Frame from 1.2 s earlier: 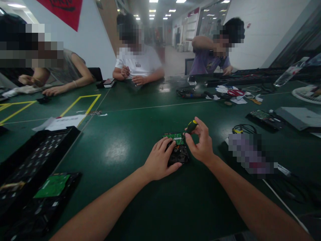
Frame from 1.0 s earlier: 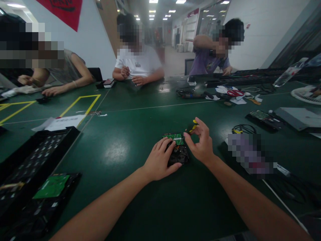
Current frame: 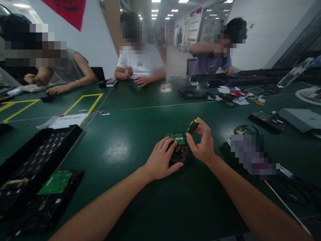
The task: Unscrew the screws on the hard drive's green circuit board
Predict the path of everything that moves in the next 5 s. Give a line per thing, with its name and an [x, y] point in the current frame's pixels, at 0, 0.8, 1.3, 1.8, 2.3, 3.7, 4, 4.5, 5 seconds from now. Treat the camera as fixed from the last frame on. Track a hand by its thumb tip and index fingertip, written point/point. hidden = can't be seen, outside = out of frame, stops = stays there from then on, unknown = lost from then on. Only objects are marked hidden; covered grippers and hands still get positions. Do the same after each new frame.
yellow and black screwdriver: [193, 127] [193, 126] [194, 126] [192, 126] [193, 127] [193, 126] [194, 127] [209, 125] [196, 134]
left hand: [182, 165]/[179, 142] [182, 165]/[180, 142] [182, 165]/[180, 142] [183, 165]/[179, 142] [182, 165]/[179, 142] [182, 165]/[179, 142] [183, 165]/[179, 142] [182, 164]/[179, 142] [200, 159]/[182, 143]
right hand: [188, 135]/[198, 118] [189, 134]/[198, 117] [188, 134]/[198, 117] [187, 134]/[197, 118] [187, 134]/[197, 117] [189, 133]/[197, 118] [187, 134]/[198, 119] [204, 126]/[207, 115] [194, 133]/[193, 131]

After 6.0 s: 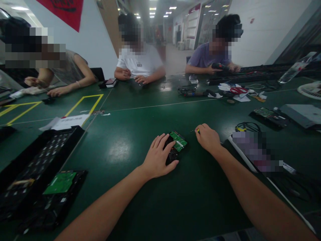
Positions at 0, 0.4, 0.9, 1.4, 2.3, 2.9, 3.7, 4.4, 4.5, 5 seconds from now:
yellow and black screwdriver: [199, 131] [192, 139] [188, 141] [191, 137] [195, 126] stops
left hand: [177, 161]/[176, 142] [175, 158]/[175, 141] [175, 157]/[174, 140] stops
right hand: [197, 130]/[197, 131] [186, 138]/[186, 139] [183, 140]/[183, 141] [187, 136]/[186, 134] [193, 129]/[195, 118] [192, 132]/[201, 117] [192, 132]/[197, 117] stops

